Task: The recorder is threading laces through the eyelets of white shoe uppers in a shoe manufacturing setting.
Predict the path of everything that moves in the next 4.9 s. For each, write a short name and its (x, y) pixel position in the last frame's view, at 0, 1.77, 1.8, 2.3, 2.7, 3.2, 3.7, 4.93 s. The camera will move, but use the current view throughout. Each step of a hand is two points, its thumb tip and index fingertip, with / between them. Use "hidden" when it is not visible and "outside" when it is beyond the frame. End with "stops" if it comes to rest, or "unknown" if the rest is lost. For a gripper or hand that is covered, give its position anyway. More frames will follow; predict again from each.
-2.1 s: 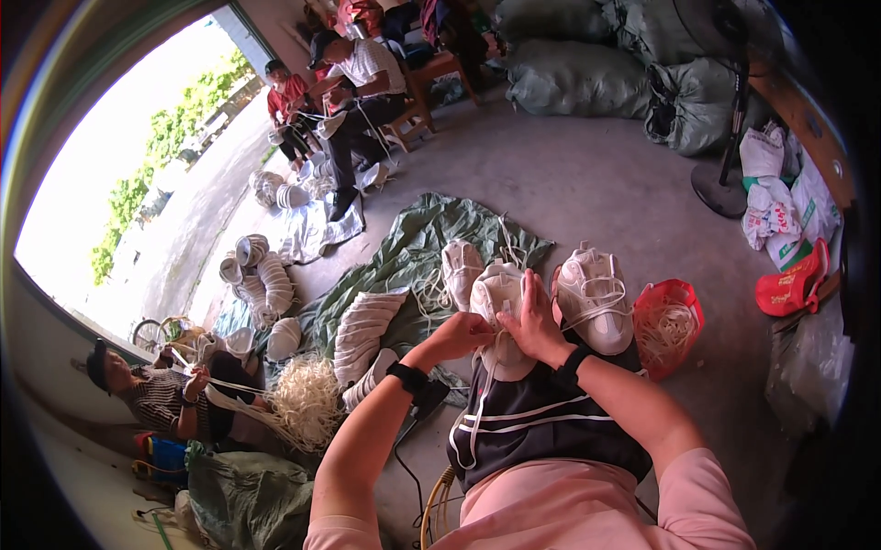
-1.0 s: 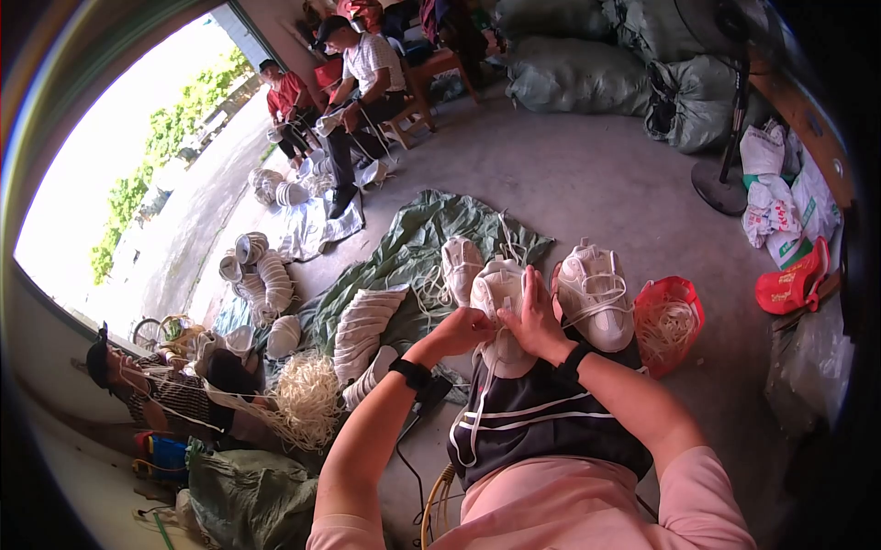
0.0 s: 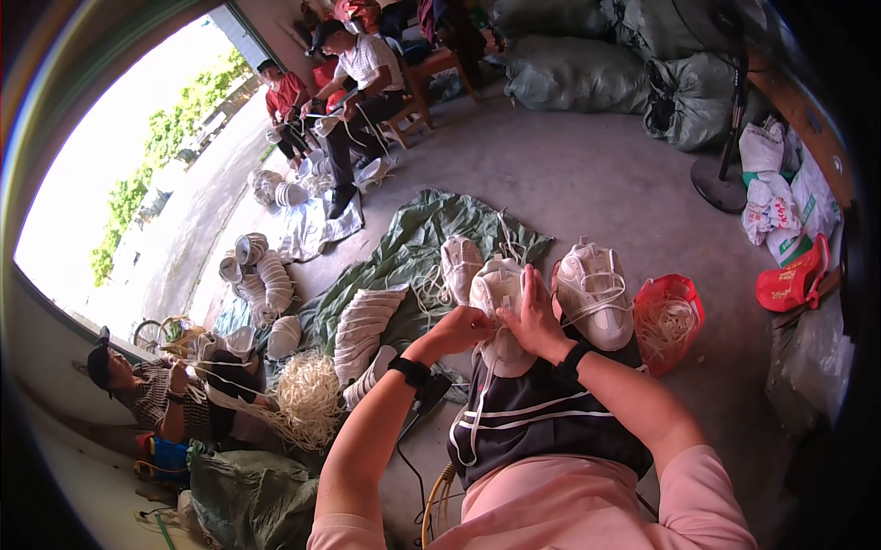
white shoe upper: (501, 312) (508, 307) (508, 307) (509, 298) (515, 278) (514, 238) (511, 206) (491, 206)
white shoelace: (486, 384) (493, 379) (493, 378) (496, 366) (505, 346) (505, 299) (504, 252) (483, 248)
left hand: (495, 331)/(490, 333) (501, 329)/(494, 330) (501, 328)/(494, 329) (504, 318)/(497, 317) (510, 300)/(502, 299) (515, 257)/(505, 260) (511, 224)/(504, 226) (492, 224)/(485, 225)

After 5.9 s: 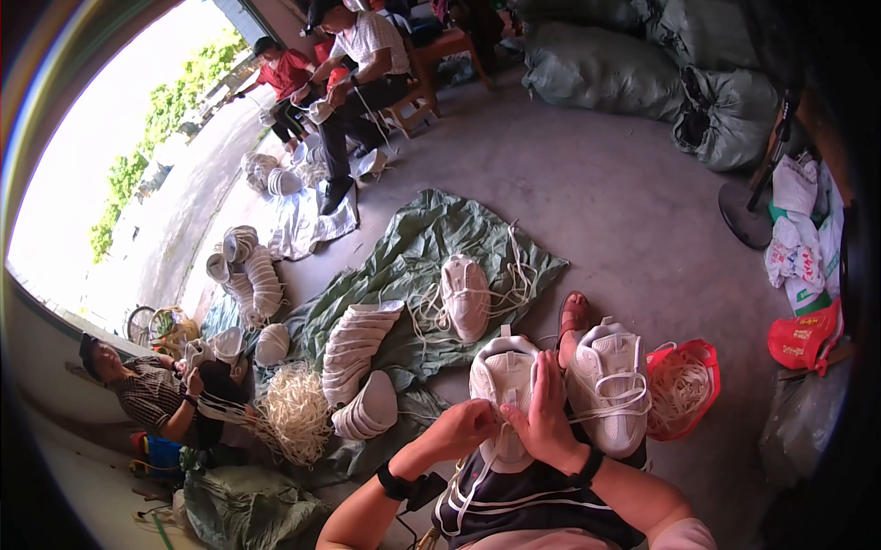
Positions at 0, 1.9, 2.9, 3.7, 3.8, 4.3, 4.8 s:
white shoe upper: (505, 399) (508, 412) stops
white shoelace: (482, 473) (486, 485) stops

